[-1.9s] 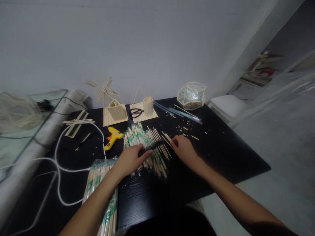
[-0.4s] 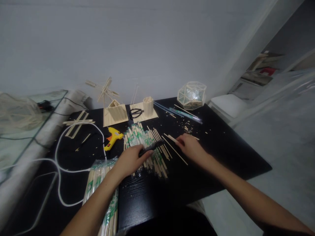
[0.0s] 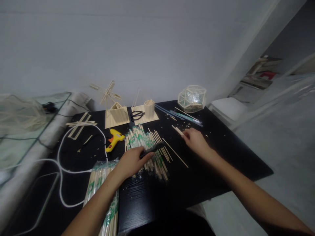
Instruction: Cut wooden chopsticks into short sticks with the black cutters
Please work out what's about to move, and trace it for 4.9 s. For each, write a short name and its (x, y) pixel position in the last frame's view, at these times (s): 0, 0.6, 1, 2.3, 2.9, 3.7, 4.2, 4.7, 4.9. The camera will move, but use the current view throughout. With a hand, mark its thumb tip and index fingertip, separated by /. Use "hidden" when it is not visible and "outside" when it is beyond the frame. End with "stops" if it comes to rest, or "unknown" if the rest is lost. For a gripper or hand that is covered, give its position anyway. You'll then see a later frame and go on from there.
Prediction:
bundle of bare chopsticks: (182, 134) (170, 137) (181, 129) (180, 141) (187, 141) (189, 142) (193, 140) (195, 133) (203, 155)
right hand: (182, 136)/(182, 137) (172, 138)/(172, 139) (181, 130)/(181, 131) (181, 143)/(181, 144) (189, 142)/(188, 144) (190, 143)/(189, 144) (193, 141)/(192, 142) (194, 136)/(194, 136) (202, 156)/(199, 157)

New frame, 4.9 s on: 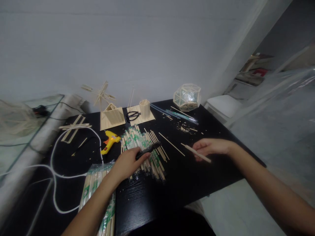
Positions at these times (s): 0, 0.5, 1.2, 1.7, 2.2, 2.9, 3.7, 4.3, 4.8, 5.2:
bundle of bare chopsticks: (197, 153) (196, 137) (225, 139) (230, 149) stops
right hand: (198, 154)/(195, 155) (195, 135)/(193, 136) (227, 142)/(227, 144) (210, 151)/(210, 164) (184, 147)/(185, 147) (174, 143)/(169, 147) (182, 124)/(177, 126) (194, 132)/(188, 144) (201, 114)/(191, 121) (204, 120)/(200, 132)

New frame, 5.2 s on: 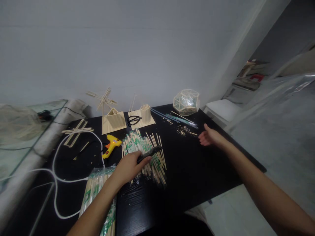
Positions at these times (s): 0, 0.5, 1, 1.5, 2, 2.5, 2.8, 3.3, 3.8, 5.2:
black cutters: (150, 153) (150, 153) (150, 154) (150, 154) (150, 153) (140, 143) (134, 142) (127, 139) (131, 137) (138, 138)
single bare chopstick: (163, 153) (163, 153) (163, 153) (163, 153) (163, 153) (163, 153) (163, 153) (165, 141) (167, 154) hidden
left hand: (150, 157)/(141, 164) (150, 158)/(141, 164) (150, 157)/(141, 164) (150, 157)/(141, 164) (149, 157)/(141, 164) (140, 146)/(137, 157) (133, 146)/(135, 155) (125, 148)/(133, 151) (130, 144)/(133, 147) (136, 146)/(137, 148)
right hand: (204, 124)/(200, 136) (200, 126)/(193, 138) (195, 126)/(185, 132) (190, 121)/(182, 128) (183, 120)/(182, 130) (171, 124)/(177, 134) (161, 144)/(163, 141) (165, 142)/(162, 140) (161, 145)/(161, 144) (159, 151)/(157, 151)

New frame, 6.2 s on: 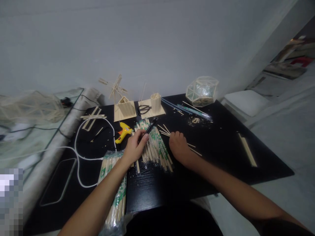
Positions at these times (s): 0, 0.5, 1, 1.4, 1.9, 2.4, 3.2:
black cutters: (149, 128) (150, 129) (152, 130) (152, 131) stops
small bunch of bare chopsticks: (175, 138) (176, 120) (191, 124) (187, 122) (185, 123) (179, 126) (179, 129)
right hand: (174, 139)/(171, 139) (177, 127)/(176, 131) (183, 115)/(186, 129) (179, 115)/(184, 128) (180, 113)/(178, 124) (175, 116)/(175, 125) (173, 115)/(175, 125)

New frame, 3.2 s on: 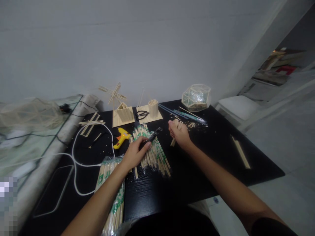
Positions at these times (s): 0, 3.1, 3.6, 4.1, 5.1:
black cutters: (152, 138) (169, 122) (156, 117) (144, 121) (127, 129)
small bunch of bare chopsticks: (176, 133) (192, 135) (177, 135) (171, 132) (164, 133)
left hand: (150, 143)/(149, 142) (178, 134)/(172, 138) (170, 128)/(166, 132) (154, 124)/(153, 128) (124, 128)/(135, 134)

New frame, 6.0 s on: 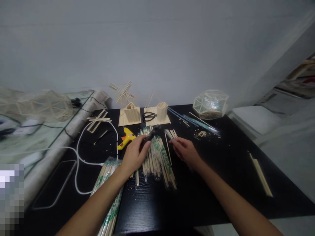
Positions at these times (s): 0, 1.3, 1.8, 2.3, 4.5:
black cutters: (149, 136) (141, 135) (145, 138) (139, 133) (124, 130)
left hand: (150, 143)/(149, 140) (152, 143)/(146, 150) (155, 145)/(150, 151) (148, 141)/(144, 147) (138, 135)/(135, 140)
right hand: (172, 140)/(170, 142) (161, 155)/(163, 162) (160, 155)/(163, 163) (161, 155)/(158, 161) (181, 135)/(180, 137)

